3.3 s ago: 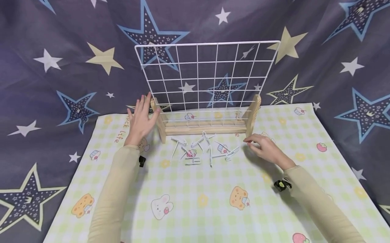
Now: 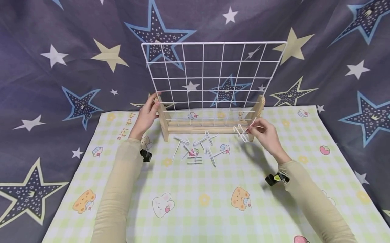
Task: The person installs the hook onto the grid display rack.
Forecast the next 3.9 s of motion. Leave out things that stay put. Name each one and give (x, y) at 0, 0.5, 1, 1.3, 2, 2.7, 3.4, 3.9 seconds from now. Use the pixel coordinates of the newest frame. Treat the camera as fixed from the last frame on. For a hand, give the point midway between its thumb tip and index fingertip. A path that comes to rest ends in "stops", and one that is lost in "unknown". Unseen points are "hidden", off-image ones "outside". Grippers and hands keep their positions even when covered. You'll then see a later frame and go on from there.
white metal hook: (243, 132) (245, 123) (252, 114) (257, 107) (268, 89) (276, 69) (269, 74) (267, 75)
right hand: (244, 127) (248, 118) (256, 109) (263, 102) (273, 83) (280, 61) (271, 72) (266, 86)

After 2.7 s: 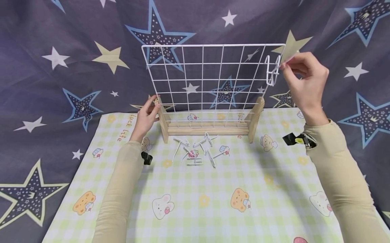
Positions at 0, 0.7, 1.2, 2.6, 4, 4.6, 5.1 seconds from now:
white metal hook: (275, 70) (268, 76) stops
right hand: (279, 62) (270, 74) (265, 87) (245, 122) (227, 145) (219, 151) (219, 152)

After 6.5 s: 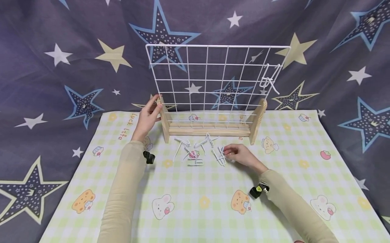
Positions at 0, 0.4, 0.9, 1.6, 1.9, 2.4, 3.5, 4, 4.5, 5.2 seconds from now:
white metal hook: (219, 157) (218, 157) (220, 155) (222, 151) (224, 147) (228, 139) (237, 120) (240, 113) (242, 111) (238, 115)
right hand: (219, 153) (215, 155) (217, 152) (220, 148) (222, 143) (227, 137) (236, 119) (238, 111) (240, 110) (236, 115)

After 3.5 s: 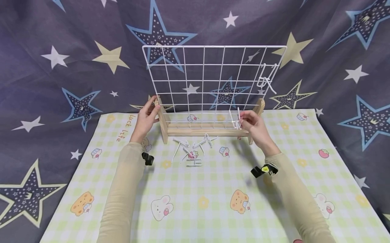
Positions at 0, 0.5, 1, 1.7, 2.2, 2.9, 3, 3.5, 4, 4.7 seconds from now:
white metal hook: (235, 120) (238, 112) (240, 111) (236, 115) stops
right hand: (234, 119) (236, 111) (238, 109) (234, 115) (234, 120) (224, 134) (222, 135) (217, 140) (211, 140) (210, 141)

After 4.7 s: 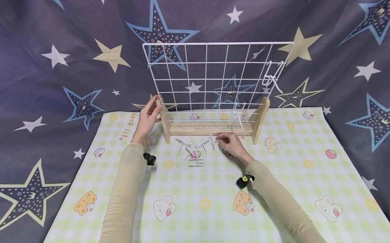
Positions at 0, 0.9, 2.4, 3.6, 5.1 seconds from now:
short white metal hook: (213, 142) (214, 144) (219, 150) (216, 136) (223, 110)
right hand: (213, 140) (216, 144) (216, 145) (217, 137) (226, 112)

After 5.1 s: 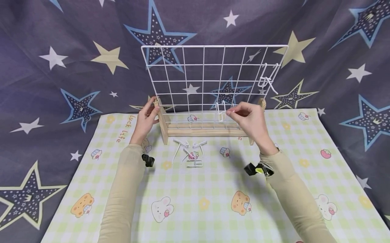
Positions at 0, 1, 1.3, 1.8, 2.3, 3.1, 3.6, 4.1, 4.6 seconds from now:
short white metal hook: (221, 111) (229, 88) (230, 84) (227, 90) stops
right hand: (223, 113) (230, 88) (230, 84) (224, 92) (224, 96) (225, 106) (215, 126) (211, 139) (210, 142)

